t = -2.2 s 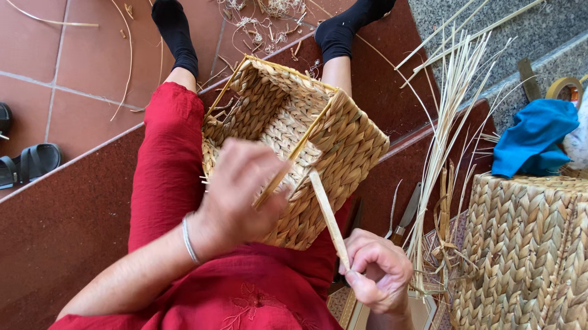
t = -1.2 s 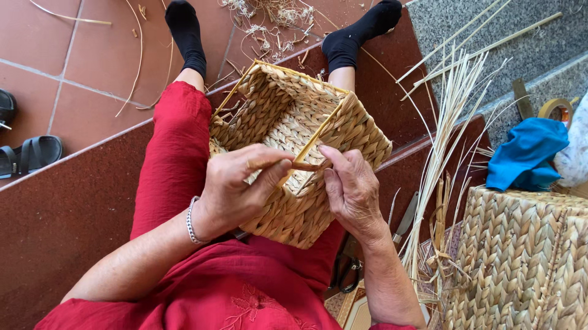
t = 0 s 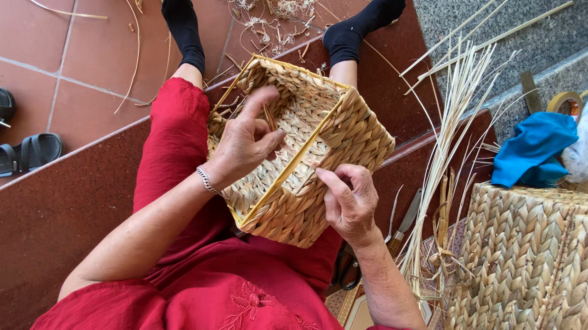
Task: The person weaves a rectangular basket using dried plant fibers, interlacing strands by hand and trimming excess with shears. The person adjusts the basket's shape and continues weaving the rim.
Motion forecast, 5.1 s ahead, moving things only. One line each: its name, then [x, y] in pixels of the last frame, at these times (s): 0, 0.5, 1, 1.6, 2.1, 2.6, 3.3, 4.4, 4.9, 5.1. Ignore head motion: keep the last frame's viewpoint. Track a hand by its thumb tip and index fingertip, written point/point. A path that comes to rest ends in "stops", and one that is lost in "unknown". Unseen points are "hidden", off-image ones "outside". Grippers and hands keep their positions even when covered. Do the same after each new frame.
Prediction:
flat dried fiber strand: [270, 121] [292, 147] [301, 164] [331, 195] [320, 217] [316, 210] [321, 207] [323, 204] stops
left hand: [281, 135]/[275, 104] [281, 144]/[287, 147] [303, 173]/[303, 162] [286, 164]/[292, 137] [307, 237]/[323, 209] [310, 238]/[323, 214] [293, 166]/[303, 160] [306, 169]/[307, 164] [308, 160]/[310, 153] [310, 165]/[313, 160]
right hand: [333, 181]/[322, 173] [324, 186]/[312, 181] [320, 185]/[315, 184] [355, 214]/[355, 216] [345, 213]/[341, 213] [324, 167]/[316, 155] [318, 193]/[325, 188] [313, 178]/[324, 180] [318, 183]/[325, 184] [324, 192]/[329, 193]

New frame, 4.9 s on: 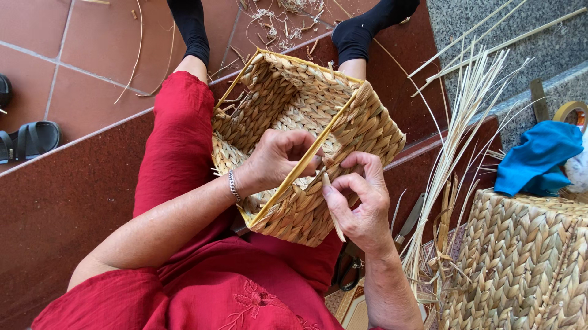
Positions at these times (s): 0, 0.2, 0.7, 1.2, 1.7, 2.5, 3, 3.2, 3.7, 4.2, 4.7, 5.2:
flat dried fiber strand: [333, 206] [335, 210] [332, 223] [323, 226] [324, 220] [296, 160] [316, 147] [295, 135] [293, 133] [304, 166] [304, 167] [312, 176]
left hand: [316, 164]/[318, 158] [318, 170]/[321, 165] [306, 186]/[314, 144] [299, 190]/[319, 142] [312, 209]/[315, 143] [275, 158]/[288, 131] [304, 155]/[308, 156] [301, 150]/[300, 158] [293, 150]/[306, 127] [300, 171]/[309, 162] [304, 169]/[309, 163] [311, 174]/[315, 171]
right hand: [326, 190]/[333, 191] [332, 199]/[337, 201] [330, 213]/[336, 223] [320, 222]/[328, 233] [330, 223]/[325, 231] [318, 175]/[323, 170] [327, 186]/[317, 169] [324, 189]/[325, 181] [328, 195]/[318, 188] [327, 195]/[319, 189] stops

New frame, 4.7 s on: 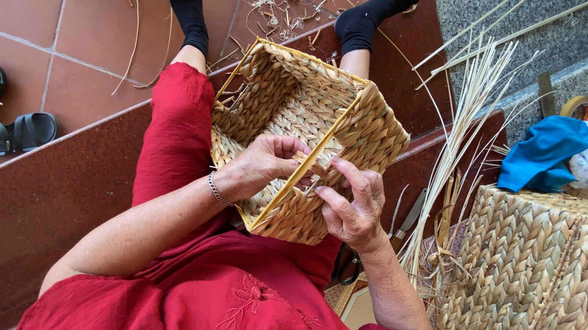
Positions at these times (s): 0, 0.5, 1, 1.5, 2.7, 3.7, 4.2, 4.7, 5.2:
flat dried fiber strand: [306, 163] [313, 173] [321, 195] [317, 213] [294, 167] [292, 179] [296, 174] [307, 184] [312, 203]
left hand: [305, 166]/[311, 159] [313, 171]/[316, 167] [303, 177]/[311, 162] [307, 245]/[323, 222] [269, 152]/[285, 143] [284, 182]/[290, 169] [292, 180]/[298, 169] [296, 181]/[303, 169] [287, 172]/[292, 157]
right hand: [328, 192]/[321, 187] [331, 194]/[324, 189] [330, 209]/[333, 209] [335, 243]/[334, 235] [314, 191]/[308, 176] [315, 202]/[311, 194] [314, 201]/[311, 197] [307, 198]/[318, 193] [322, 220]/[328, 222]

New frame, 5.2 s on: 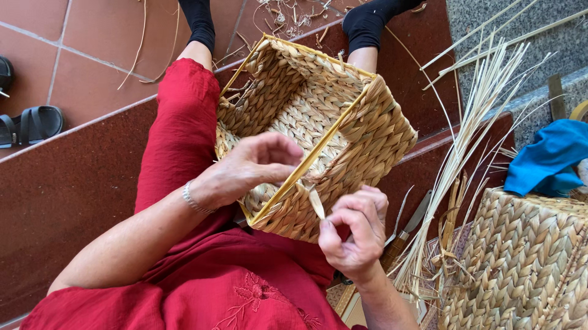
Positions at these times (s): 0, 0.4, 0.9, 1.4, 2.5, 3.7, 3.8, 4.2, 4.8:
flat dried fiber strand: [316, 202] [312, 203] [311, 212] [303, 172] [300, 181] [308, 193] [311, 202] [308, 214] [321, 193]
left hand: [291, 170]/[297, 155] [304, 244]/[318, 217] [301, 234]/[317, 215] [295, 158]/[298, 153] [296, 187]/[303, 174] [294, 185]/[306, 186] [288, 172]/[304, 164] [295, 207]/[312, 162] [303, 162]/[318, 166]
right hand: [326, 219]/[332, 222] [320, 240]/[326, 240] [313, 193]/[309, 185] [310, 200]/[309, 183] [308, 202]/[315, 194] [310, 204]/[317, 201] [310, 212]/[317, 208] [309, 230]/[315, 225] [339, 187]/[347, 179]

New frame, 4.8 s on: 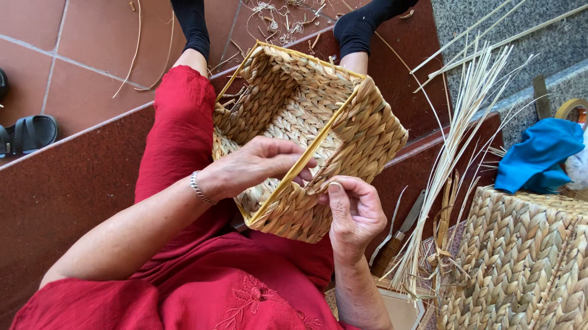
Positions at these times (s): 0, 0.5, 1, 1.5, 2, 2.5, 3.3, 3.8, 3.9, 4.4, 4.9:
flat dried fiber strand: [318, 193] [317, 181] [315, 184] [316, 183] [318, 180] [324, 167] [330, 164] [331, 160] [330, 162] [326, 164] hidden
left hand: [299, 164]/[314, 167] [313, 170]/[319, 177] [312, 178]/[317, 175] [315, 175]/[320, 178] [322, 157]/[321, 166] [321, 156]/[323, 160] [323, 166]/[333, 167] [322, 164]/[331, 158] [322, 166]/[331, 161] [318, 166]/[325, 161] [304, 158]/[321, 157]
right hand: [335, 187]/[342, 179] [322, 180]/[328, 174] [317, 185]/[325, 181] [321, 188]/[323, 180] [328, 185]/[340, 173] [335, 166]/[346, 162] [337, 166]/[343, 163] [335, 164]/[339, 162] [335, 165]/[340, 166] [350, 160]/[356, 159] [309, 186]/[349, 150]

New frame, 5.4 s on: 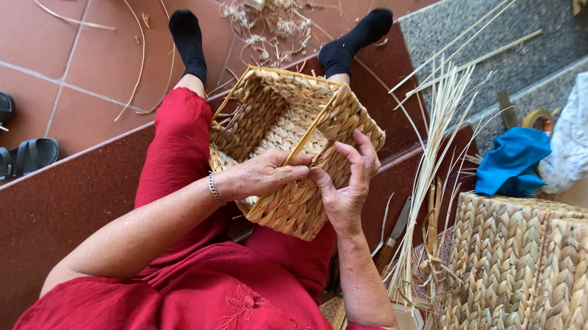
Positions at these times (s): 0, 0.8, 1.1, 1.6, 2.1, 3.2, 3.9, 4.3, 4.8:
small woven basket with yellow rim: [295, 149] [292, 152] [289, 146] [295, 147] [295, 144] [276, 95] [246, 125] [248, 117] [247, 116]
left hand: [306, 173]/[318, 168] [286, 115]/[298, 118] [333, 81]/[333, 89] [339, 80]/[334, 86] [345, 84]/[336, 96] [245, 168]/[257, 157] [201, 187]/[209, 185] [193, 142]/[180, 107] [181, 131]/[180, 127]
right hand: [310, 171]/[337, 148] [316, 174]/[352, 147] [320, 175]/[350, 149] [323, 180]/[349, 155] [315, 173]/[343, 148] [376, 101]/[326, 99] [322, 94]/[322, 94] [302, 81]/[315, 73] [304, 81]/[314, 81]

